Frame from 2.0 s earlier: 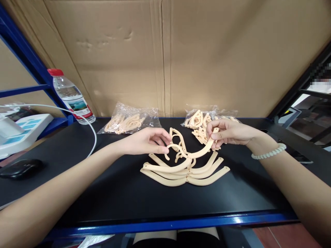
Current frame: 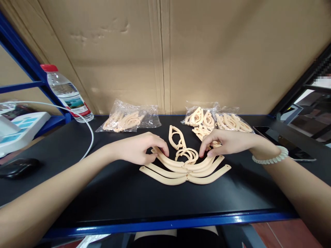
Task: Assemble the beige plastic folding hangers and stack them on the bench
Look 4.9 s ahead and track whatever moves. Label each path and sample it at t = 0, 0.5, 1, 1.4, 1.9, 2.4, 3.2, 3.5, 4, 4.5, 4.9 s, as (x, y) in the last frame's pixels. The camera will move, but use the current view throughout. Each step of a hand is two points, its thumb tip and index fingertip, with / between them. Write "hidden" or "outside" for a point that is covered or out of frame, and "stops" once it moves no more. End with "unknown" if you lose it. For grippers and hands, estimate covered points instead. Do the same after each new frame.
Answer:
beige hanger arm: (171, 140) (171, 140) (171, 140) (171, 140) (171, 140) (173, 139) (170, 135) (168, 135) (167, 116) (161, 117) (165, 120)
beige hanger hook: (180, 143) (180, 143) (180, 143) (180, 143) (180, 143) (180, 133) (175, 128) (173, 127) (187, 113) (190, 109) (199, 118)
left hand: (153, 154)/(169, 159) (160, 130)/(165, 131) (160, 129)/(163, 130) (161, 132)/(164, 133) (166, 141)/(173, 140) (168, 137)/(173, 138) (167, 140)/(175, 139) (169, 140)/(174, 143) (171, 128)/(173, 129) (172, 128)/(152, 123) (175, 131)/(169, 124)
right hand: (207, 157)/(201, 158) (211, 115)/(209, 113) (211, 116)/(210, 114) (211, 116)/(210, 114) (195, 131)/(188, 132) (187, 133)/(180, 136) (179, 141)/(177, 140) (178, 137)/(177, 139) (193, 121)/(190, 120) (196, 127)/(197, 115) (192, 129)/(194, 129)

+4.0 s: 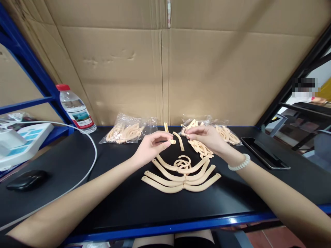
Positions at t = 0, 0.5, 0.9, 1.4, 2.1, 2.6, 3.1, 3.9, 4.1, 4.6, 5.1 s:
beige hanger arm: (168, 134) (163, 136) (166, 138) (165, 140) (163, 140) (165, 143) (164, 142) stops
beige hanger hook: (184, 131) (186, 128) (193, 137) (191, 138) (190, 138) (189, 139) (192, 139) (195, 139) (196, 139) (196, 140) (190, 136)
left hand: (171, 142)/(173, 142) (171, 143)/(155, 138) (174, 145)/(169, 138) (174, 145)/(170, 143) (174, 146)/(170, 143) (175, 149)/(171, 146) (176, 150)/(172, 147) (180, 151)/(175, 147) (180, 151)/(174, 147) (179, 148)/(171, 144) (179, 149)/(172, 143)
right hand: (188, 136)/(187, 134) (191, 141)/(193, 130) (188, 144)/(190, 143) (187, 144)/(187, 147) (187, 145)/(187, 148) (185, 148)/(187, 149) (186, 148)/(188, 150) (187, 146)/(192, 149) (187, 147)/(192, 148) (186, 147)/(189, 148) (188, 142)/(187, 140)

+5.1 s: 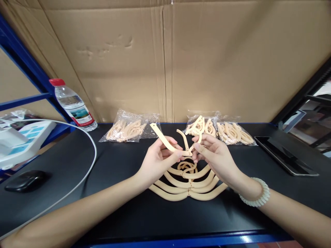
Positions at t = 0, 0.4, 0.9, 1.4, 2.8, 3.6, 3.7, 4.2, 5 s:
beige hanger arm: (166, 143) (164, 149) (152, 143) (151, 143) (155, 144) (156, 147) stops
beige hanger hook: (198, 139) (190, 138) (180, 127) (178, 126) (181, 127) (186, 130) (188, 131) (189, 133) (191, 141)
beige hanger arm: (184, 137) (184, 137) (184, 137) (186, 142) (208, 135) (204, 133) (204, 135) (199, 136) (203, 137)
left hand: (184, 152)/(176, 145) (188, 161)/(180, 158) (175, 144)/(164, 147) (174, 143)/(164, 146) (177, 146)/(174, 139) (181, 153)/(179, 145) (182, 153)/(179, 147) (181, 154)/(179, 152) (184, 161)/(182, 159)
right hand: (194, 144)/(193, 142) (189, 150)/(188, 146) (200, 149)/(184, 152) (192, 149)/(187, 151) (214, 124)/(205, 123) (197, 142)/(198, 141) (192, 149)/(194, 143) (189, 153)/(187, 150) (190, 155)/(191, 152)

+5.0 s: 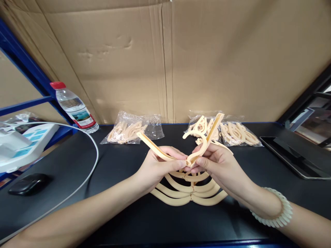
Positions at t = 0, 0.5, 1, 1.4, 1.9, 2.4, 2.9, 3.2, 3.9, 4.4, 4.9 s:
beige hanger arm: (158, 152) (157, 154) (159, 153) (157, 140) (173, 171) (174, 169) hidden hidden hidden hidden hidden
beige hanger hook: (193, 143) (195, 149) (193, 138) (188, 133) (201, 163) (196, 161) hidden hidden hidden hidden hidden
beige hanger arm: (206, 143) (206, 144) (209, 144) (195, 150) (209, 175) (208, 172) hidden hidden hidden hidden hidden
left hand: (186, 165)/(184, 162) (187, 163)/(186, 161) (186, 159)/(183, 157) (176, 143)/(170, 135) (173, 154)/(169, 151) (182, 181)/(180, 165) (189, 221)/(194, 176) (187, 228)/(191, 184) (187, 207)/(189, 188) (188, 212)/(189, 189) (194, 216)/(192, 191)
right hand: (193, 159)/(193, 155) (192, 156)/(191, 155) (195, 150)/(196, 151) (208, 142)/(209, 139) (216, 170)/(210, 164) (215, 177)/(205, 172) (213, 200)/(196, 177) (215, 222)/(193, 180) (210, 207)/(198, 192) (204, 216)/(197, 195) (200, 209)/(208, 207)

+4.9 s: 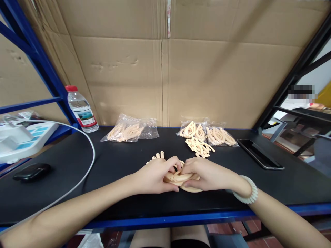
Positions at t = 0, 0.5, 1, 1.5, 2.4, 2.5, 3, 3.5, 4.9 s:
left hand: (180, 193)/(179, 174) (179, 192)/(179, 175) (175, 190)/(181, 174) (177, 196)/(180, 177) (180, 199)/(182, 177) (179, 198)/(183, 176) (169, 157)/(168, 151) (140, 155)/(139, 154) (142, 160)/(141, 157)
right hand: (185, 188)/(191, 185) (190, 196)/(190, 188) (188, 198)/(190, 190) (187, 199)/(190, 192) (191, 188)/(192, 187) (193, 189)/(190, 182) (224, 129)/(223, 130) (270, 155)/(269, 147) (280, 146)/(278, 145)

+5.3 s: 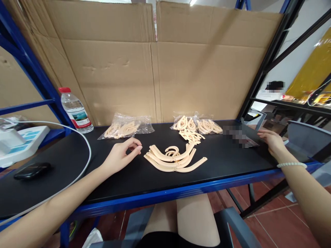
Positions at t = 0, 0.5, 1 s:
left hand: (141, 147)/(140, 147) (142, 145)/(140, 146) (149, 140)/(149, 139)
right hand: (258, 129)/(258, 130) (263, 135)/(258, 133) (235, 126)/(230, 126)

